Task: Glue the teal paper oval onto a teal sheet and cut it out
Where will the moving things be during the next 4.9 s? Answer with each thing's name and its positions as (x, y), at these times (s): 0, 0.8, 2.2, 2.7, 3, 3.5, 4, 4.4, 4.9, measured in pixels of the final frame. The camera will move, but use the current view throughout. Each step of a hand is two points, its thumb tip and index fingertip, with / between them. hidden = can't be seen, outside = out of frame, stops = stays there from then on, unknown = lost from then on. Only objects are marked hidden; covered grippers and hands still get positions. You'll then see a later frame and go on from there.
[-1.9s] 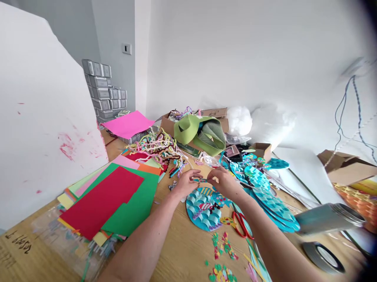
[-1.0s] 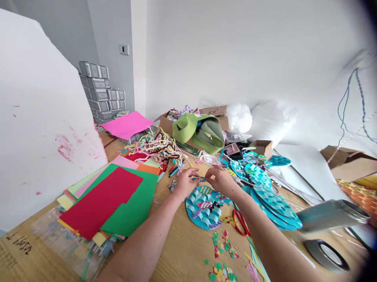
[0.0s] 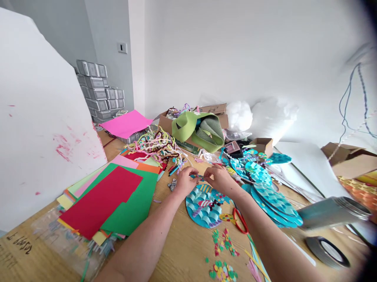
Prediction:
round teal woven paper craft with fish: (204, 204) (203, 204) (204, 207) (204, 207) (204, 207) (204, 208) (205, 209) (206, 209) (201, 235)
left hand: (199, 179)/(199, 172) (199, 179)/(199, 174) (174, 161)/(180, 157) (174, 204)/(181, 198) (186, 217)/(187, 216) (182, 210)/(187, 203) (184, 209)/(189, 203) (185, 210)/(188, 203) (175, 228)/(178, 216)

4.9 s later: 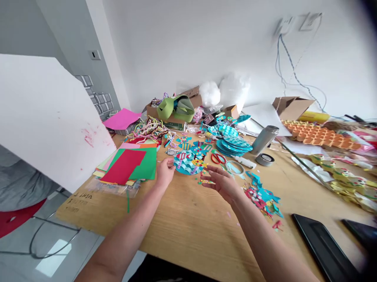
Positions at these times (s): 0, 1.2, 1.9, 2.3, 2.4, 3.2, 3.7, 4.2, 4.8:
round teal woven paper craft with fish: (188, 162) (176, 213) (176, 207) stops
left hand: (175, 168)/(175, 161) (147, 191)/(146, 181) (160, 167)/(159, 162) (159, 168)/(158, 162) (160, 168)/(158, 162) (159, 168)/(157, 162) (158, 166)/(156, 162) (158, 166)/(156, 162) (162, 178)/(165, 171)
right hand: (208, 172)/(207, 168) (221, 192)/(218, 195) (195, 189)/(191, 184) (194, 187)/(187, 183) (194, 185)/(188, 183) (193, 188)/(187, 184) (197, 190)/(186, 185) (190, 186)/(183, 183) (191, 185)/(184, 177)

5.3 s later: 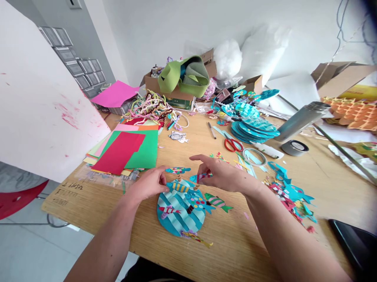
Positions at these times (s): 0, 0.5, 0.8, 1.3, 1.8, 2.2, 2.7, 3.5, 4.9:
round teal woven paper craft with fish: (181, 208) (179, 209) (178, 210) (178, 210) (178, 212) (180, 213) (182, 219) (182, 223) (182, 223)
left hand: (168, 190)/(166, 181) (166, 189)/(168, 180) (167, 189)/(170, 178) (167, 188)/(170, 178) (166, 185)/(170, 176) (165, 170)/(165, 161) (191, 186)/(187, 185) (137, 204)/(135, 190) (176, 254)/(176, 238)
right hand: (200, 181)/(189, 160) (199, 182)/(190, 159) (200, 184)/(190, 165) (205, 195)/(190, 172) (205, 193)/(192, 174) (202, 189)/(187, 164) (201, 186)/(188, 167) (225, 174)/(213, 166) (220, 240)/(210, 232)

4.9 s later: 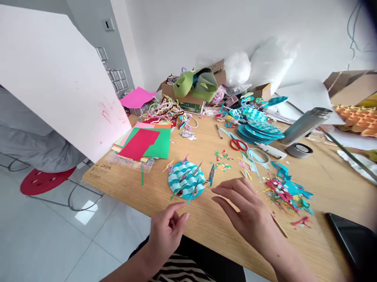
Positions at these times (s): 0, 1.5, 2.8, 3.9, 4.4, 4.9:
left hand: (184, 216)/(184, 207) (194, 196)/(198, 195) (196, 200)/(193, 189) (155, 185)/(156, 176) (164, 187)/(164, 175) (164, 185)/(165, 172)
right hand: (218, 199)/(211, 194) (197, 195)/(195, 195) (212, 200)/(211, 183) (207, 211)/(202, 200) (212, 186)/(203, 183) (222, 189)/(217, 185)

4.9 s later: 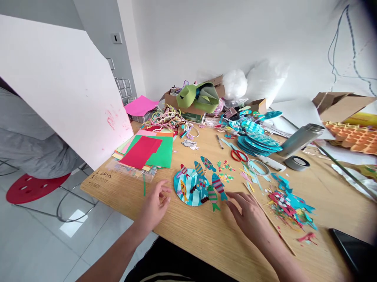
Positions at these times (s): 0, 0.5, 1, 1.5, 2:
round teal woven paper craft with fish: (191, 186) (192, 185) (196, 185) (198, 185) (199, 184)
left hand: (168, 196)/(169, 182) (167, 186)/(172, 171) (175, 199)/(177, 181) (176, 192)/(178, 175) (181, 188)/(176, 175)
right hand: (227, 201)/(221, 197) (220, 202)/(208, 195) (225, 195)/(219, 190) (227, 194)/(215, 189) (222, 193)/(213, 190)

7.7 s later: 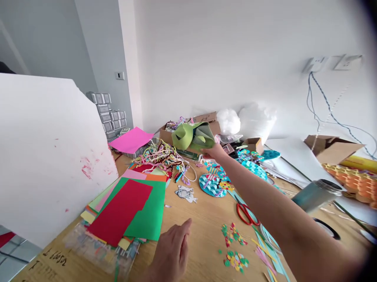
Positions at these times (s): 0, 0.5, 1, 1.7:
green fabric bag: (194, 137) (190, 134) (187, 132) (187, 132)
left hand: (185, 238)/(192, 221) (187, 242)/(195, 227) (185, 241)/(196, 229) (190, 243)/(199, 234)

